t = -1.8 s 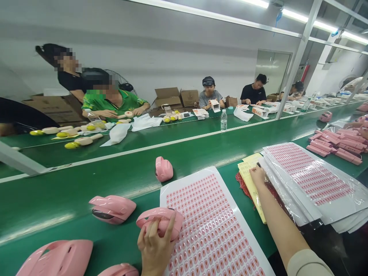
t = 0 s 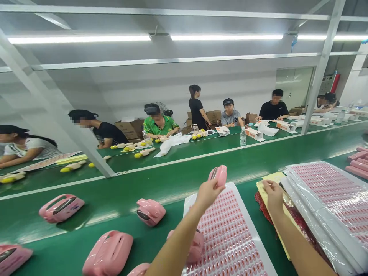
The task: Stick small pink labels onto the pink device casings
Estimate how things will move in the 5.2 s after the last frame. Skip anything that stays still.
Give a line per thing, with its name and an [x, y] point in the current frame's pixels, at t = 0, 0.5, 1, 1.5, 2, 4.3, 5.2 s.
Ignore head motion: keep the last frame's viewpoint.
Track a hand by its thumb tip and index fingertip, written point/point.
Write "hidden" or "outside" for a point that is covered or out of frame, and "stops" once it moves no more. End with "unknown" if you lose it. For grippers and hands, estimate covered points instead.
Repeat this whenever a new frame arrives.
pink device casing with handle: [218, 177] [230, 222] [219, 275] [215, 253] [216, 255] outside [225, 269]
left hand: [224, 186]/[220, 188] [247, 250]/[247, 250] [210, 254]/[229, 240] [208, 237]/[212, 229] [211, 237]/[207, 231] outside [207, 272]/[220, 252]
right hand: [263, 178]/[263, 182] [228, 213]/[227, 216] [229, 219]/[234, 224] [224, 249]/[232, 250] [224, 248]/[230, 252] outside [237, 271]/outside

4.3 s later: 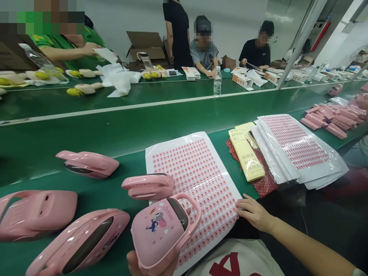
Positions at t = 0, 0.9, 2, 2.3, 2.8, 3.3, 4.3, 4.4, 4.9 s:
pink device casing with handle: [163, 230] [193, 201] [200, 202] [197, 200] [199, 199] [205, 207] [205, 219] stops
left hand: [117, 258]/[140, 223] [175, 205]/[188, 189] [180, 202]/[199, 188] [180, 200]/[195, 189] [180, 200]/[195, 188] [209, 227]/[193, 189] [204, 236]/[194, 203] [206, 235]/[193, 204] [205, 231]/[193, 211]
right hand: [240, 215]/[233, 216] [205, 198]/[211, 205] [232, 199]/[229, 185] [241, 222]/[233, 214] [240, 217]/[234, 214] [244, 195]/[244, 198] [210, 212]/[205, 213] [209, 219]/[202, 214] [206, 216]/[204, 211]

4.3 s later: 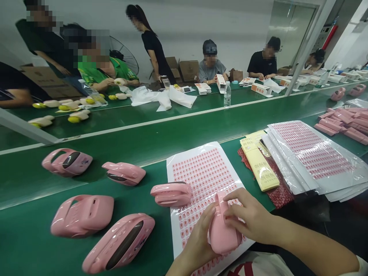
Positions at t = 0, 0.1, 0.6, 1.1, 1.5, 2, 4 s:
pink device casing with handle: [223, 227] [222, 227] [223, 228] [219, 219] [219, 207] [216, 208] [216, 129]
left hand: [222, 244]/[213, 211] [223, 244]/[212, 211] [222, 239]/[212, 218] [206, 230]/[214, 199] [208, 206]/[226, 198] [207, 205]/[222, 200] unknown
right hand: [227, 219]/[223, 220] [227, 227]/[220, 221] [225, 224]/[222, 218] [240, 198]/[236, 192] [237, 214]/[229, 210] [233, 214]/[225, 212] [213, 126]/[217, 124]

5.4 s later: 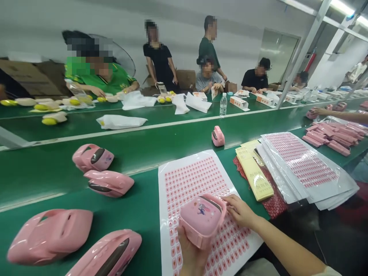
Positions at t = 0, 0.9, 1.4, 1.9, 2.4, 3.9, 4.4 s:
pink device casing with handle: [202, 219] [184, 215] [178, 208] [190, 210] [199, 212] [200, 216] [199, 218]
left hand: [177, 226]/[187, 208] [164, 225]/[179, 204] [156, 212]/[172, 195] [171, 220]/[188, 198] [181, 222]/[197, 199] [178, 228]/[206, 195] [180, 231]/[205, 196]
right hand: [226, 209]/[218, 201] [249, 245]/[240, 239] [241, 248]/[231, 241] [237, 208]/[238, 214] [211, 202]/[212, 210] [211, 207]/[213, 215] [209, 217]/[214, 198]

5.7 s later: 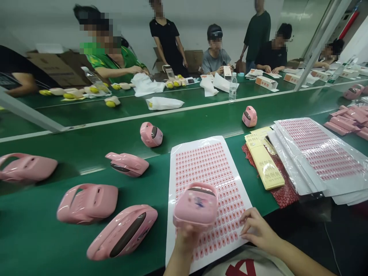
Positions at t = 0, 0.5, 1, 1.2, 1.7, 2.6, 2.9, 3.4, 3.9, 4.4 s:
pink device casing with handle: [196, 207] [218, 222] [219, 222] [219, 222] [221, 224] [193, 215] [193, 214] [196, 215] [209, 186] [215, 123]
left hand: [189, 226]/[185, 197] [220, 239]/[217, 203] [221, 241]/[215, 202] [222, 242]/[215, 203] [221, 240]/[216, 205] [183, 214]/[206, 198] [183, 214]/[205, 196] [182, 213]/[210, 198] [196, 196]/[200, 182] [195, 188]/[196, 177]
right hand: [242, 229]/[242, 232] [219, 217]/[221, 221] [221, 214]/[223, 218] [222, 212]/[225, 217] [217, 228]/[219, 185] [209, 212]/[203, 211] [210, 210]/[202, 211] [213, 217]/[205, 219] [221, 167]/[223, 178] [214, 119]/[217, 119]

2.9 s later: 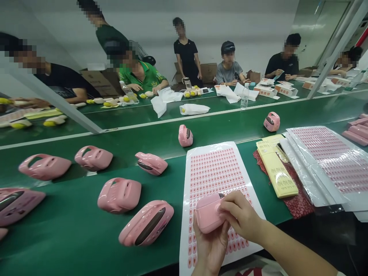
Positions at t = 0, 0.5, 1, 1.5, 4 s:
pink device casing with handle: [210, 212] [212, 214] [220, 189] [225, 129] [242, 125]
pink device casing with handle: [185, 136] [185, 136] [185, 136] [185, 136] [199, 154]
left hand: [198, 213]/[219, 198] [197, 213]/[223, 201] [209, 198]/[213, 185] [207, 192]/[208, 181] [203, 175]/[202, 169]
right hand: [224, 211]/[218, 211] [227, 218]/[220, 218] [234, 171]/[235, 183] [226, 127]/[229, 127] [210, 148]/[213, 150]

